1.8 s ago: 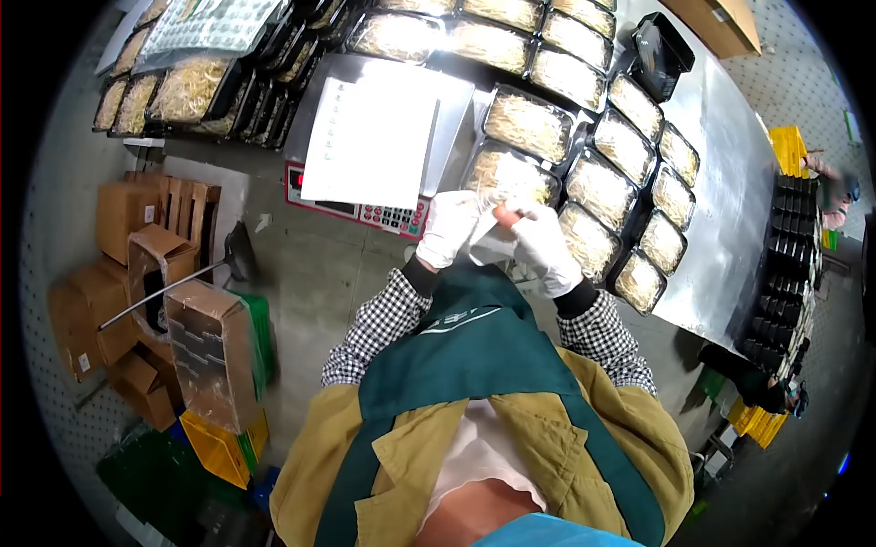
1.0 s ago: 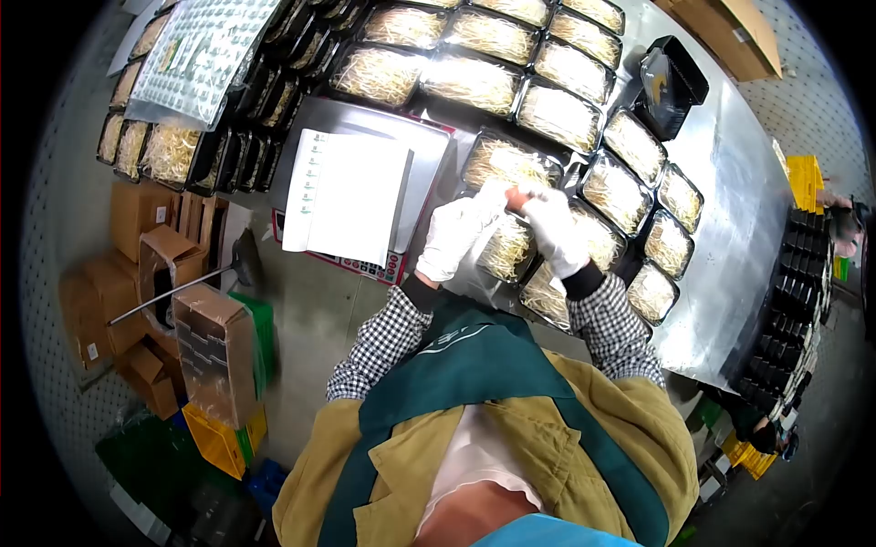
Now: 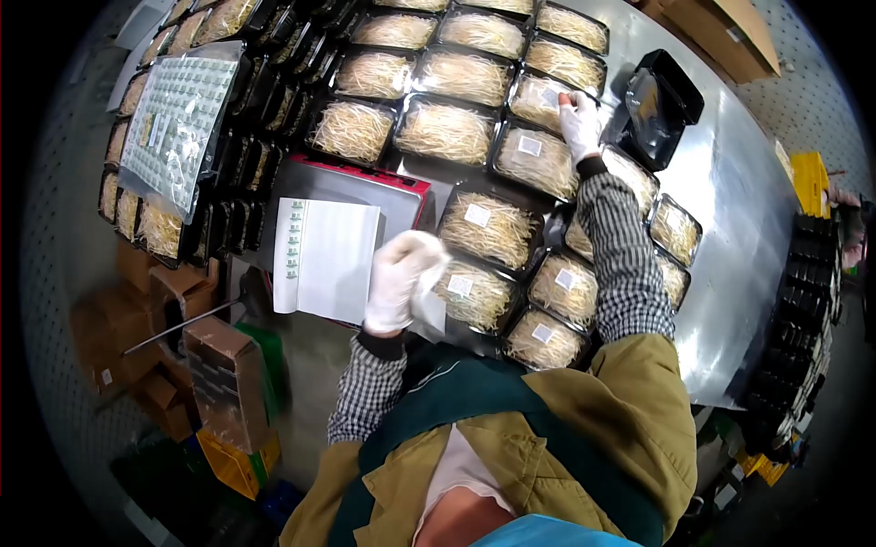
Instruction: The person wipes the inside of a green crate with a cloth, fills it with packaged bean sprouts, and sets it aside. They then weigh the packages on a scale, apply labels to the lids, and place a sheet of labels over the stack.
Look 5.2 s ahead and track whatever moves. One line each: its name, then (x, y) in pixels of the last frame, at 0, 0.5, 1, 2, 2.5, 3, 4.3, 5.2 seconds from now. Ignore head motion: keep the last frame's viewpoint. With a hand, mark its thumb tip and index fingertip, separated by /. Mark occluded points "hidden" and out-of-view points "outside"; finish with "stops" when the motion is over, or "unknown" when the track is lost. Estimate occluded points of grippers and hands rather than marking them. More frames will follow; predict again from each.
long strip of white labels: (430, 301) (450, 239) (438, 250) (452, 230) (441, 250) (438, 251) (356, 355) (408, 248)
left hand: (436, 249)/(440, 245) (449, 193)/(437, 222) (439, 210)/(442, 200) (455, 187)/(452, 177) (447, 225)/(444, 213) (438, 218)/(443, 222) (366, 304)/(375, 302) (414, 182)/(420, 171)
right hand: (558, 99)/(566, 106) (478, 192)/(473, 193) (558, 47)/(571, 52) (465, 174)/(464, 178) (560, 11)/(571, 14) (479, 131)/(475, 137) (462, 115)/(468, 120) (459, 69)/(456, 73)

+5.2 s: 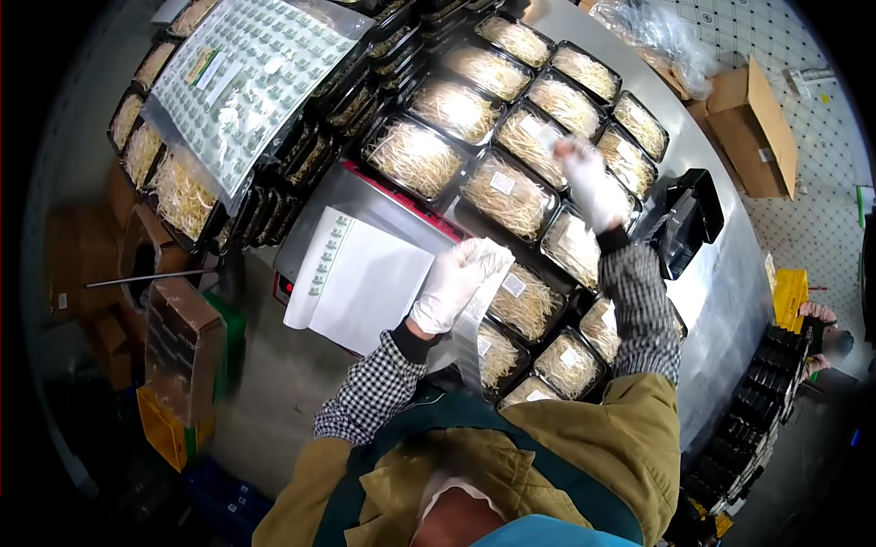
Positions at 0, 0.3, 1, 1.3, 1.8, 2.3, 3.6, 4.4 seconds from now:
long strip of white labels: (472, 317) (472, 292) (508, 314) (485, 282) (488, 283) (485, 287) (482, 328) (471, 308)
left hand: (498, 258)/(502, 247) (485, 253)/(486, 240) (514, 268)/(515, 265) (479, 259)/(479, 238) (482, 250)/(484, 244) (476, 255)/(474, 263) (497, 293)/(500, 283) (468, 266)/(465, 283)
right hand: (559, 153)/(554, 155) (559, 92)/(574, 98) (581, 92)/(578, 95) (580, 55)/(590, 60) (582, 54)/(588, 62) (587, 54)/(591, 63) (539, 62)/(537, 67) (488, 201)/(481, 203)

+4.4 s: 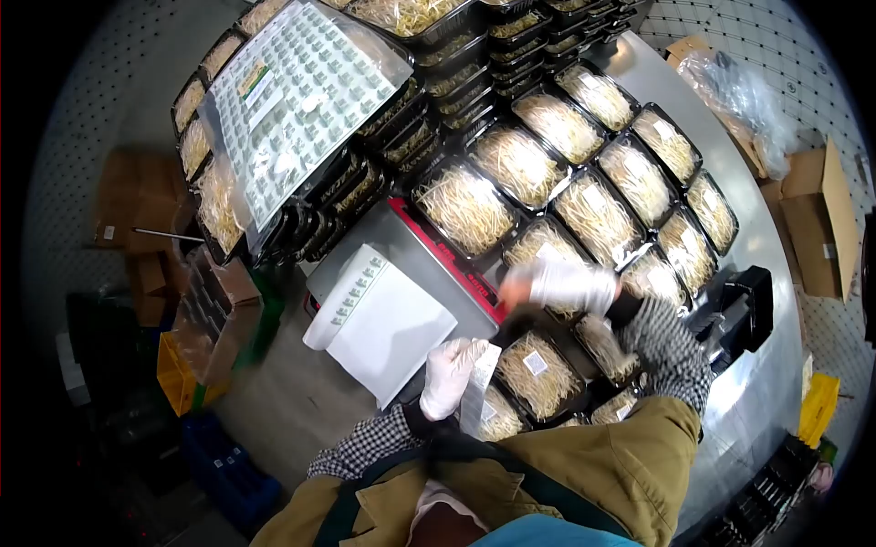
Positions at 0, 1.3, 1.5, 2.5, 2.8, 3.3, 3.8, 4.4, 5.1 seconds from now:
long strip of white labels: (476, 387) (476, 406) (480, 421) (462, 431) (462, 403) (463, 438) (401, 433) (425, 471) (442, 431)
left hand: (484, 345)/(478, 360) (477, 365)/(476, 374) (494, 388)/(497, 389) (470, 408)/(478, 397) (461, 390)/(468, 390) (478, 433)/(483, 424) (443, 460)/(456, 447) (422, 462)/(425, 461) (432, 429)/(431, 425)
right hand: (519, 286)/(514, 284) (485, 356)/(485, 358) (505, 369)/(505, 367) (522, 151)/(529, 134) (485, 338)/(487, 333) (478, 219)/(488, 228) (456, 181)/(490, 169) (534, 450)/(534, 444) (481, 492)/(478, 489)

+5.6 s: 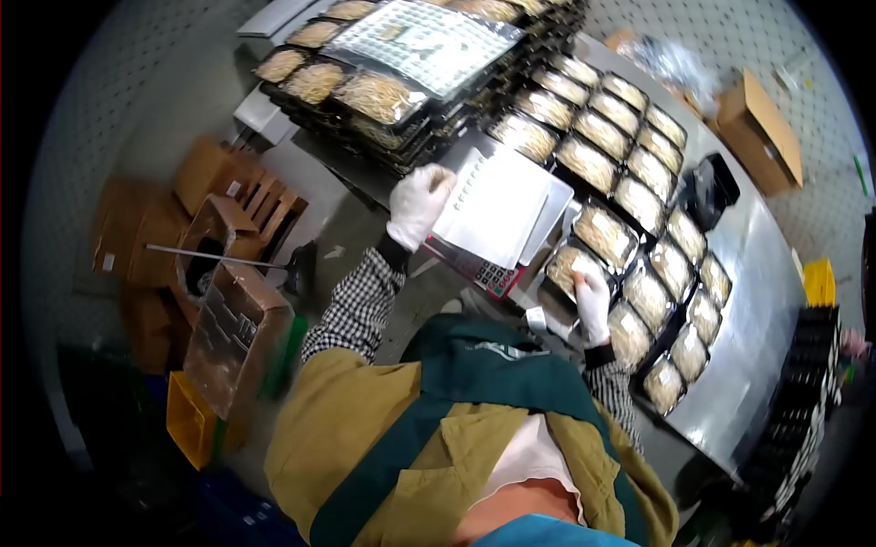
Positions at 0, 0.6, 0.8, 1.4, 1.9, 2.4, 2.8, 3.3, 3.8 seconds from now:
white sheet with one row of green stickers: (493, 205) (550, 222) (579, 262) (573, 323) (573, 335) (588, 340) (592, 325) (607, 329) (617, 323)
left hand: (456, 189)/(448, 184) (510, 197)/(529, 174) (541, 242)/(558, 217) (601, 284)/(599, 283) (629, 330)/(619, 331) (636, 321)/(632, 317) (638, 305)/(635, 302) (652, 307)/(649, 306) (659, 300)/(658, 299)
right hand: (577, 275)/(573, 281) (601, 219)/(601, 218) (629, 271)/(631, 267) (658, 322)/(687, 313) (645, 360)/(657, 357) (666, 392)/(689, 387) (670, 384)/(693, 378) (689, 360)/(706, 364) (701, 317)/(707, 320)

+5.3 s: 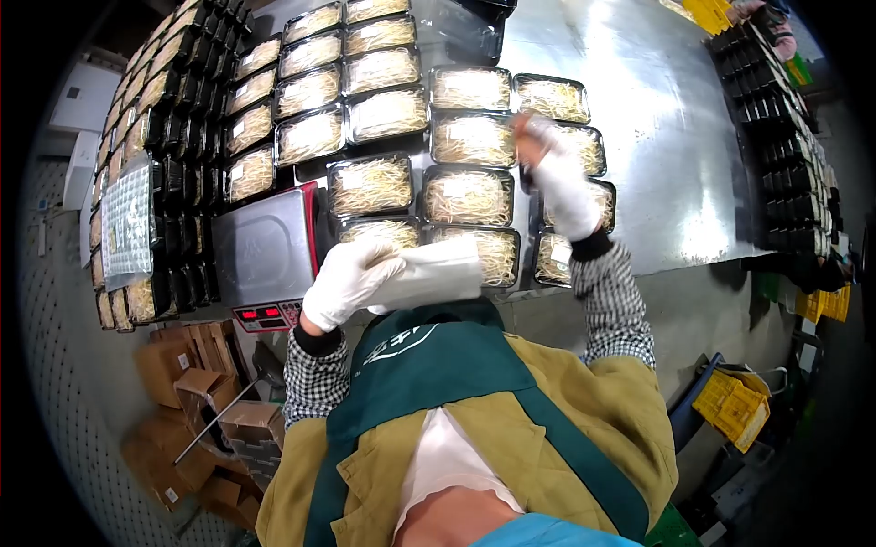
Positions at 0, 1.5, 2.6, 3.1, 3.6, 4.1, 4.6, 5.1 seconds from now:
white sheet with one row of green stickers: (427, 272) (378, 280) (373, 370) (390, 399) (490, 431) hidden hidden hidden
left hand: (399, 264)/(396, 256) (359, 285)/(352, 277) (353, 367)/(352, 361) (383, 398)/(385, 392) (450, 410)/(455, 401) (419, 400)/(417, 403) (451, 404)/(450, 402) (287, 388)/(268, 381)
right hand: (516, 157)/(515, 130) (470, 148)/(474, 138) (457, 205)/(471, 199) (402, 423)/(393, 395) (514, 424)/(514, 419) (528, 405)/(529, 406) (502, 403)/(504, 402) (510, 336)/(505, 333)

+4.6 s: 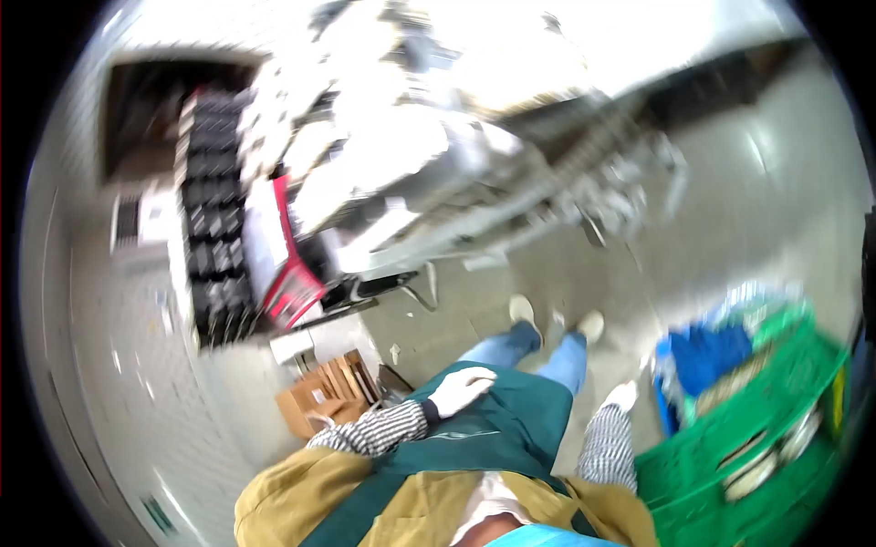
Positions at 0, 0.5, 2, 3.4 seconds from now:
clear plastic bag of sticker sheets: (182, 267) (182, 267) (163, 287) (149, 302)
left hand: (485, 383)/(490, 381) (221, 337)/(209, 330) (154, 288)/(150, 286) (149, 312)/(133, 300)
right hand: (627, 382)/(632, 380) (393, 212)/(408, 216) (138, 284)/(149, 286) (154, 263)/(143, 267)

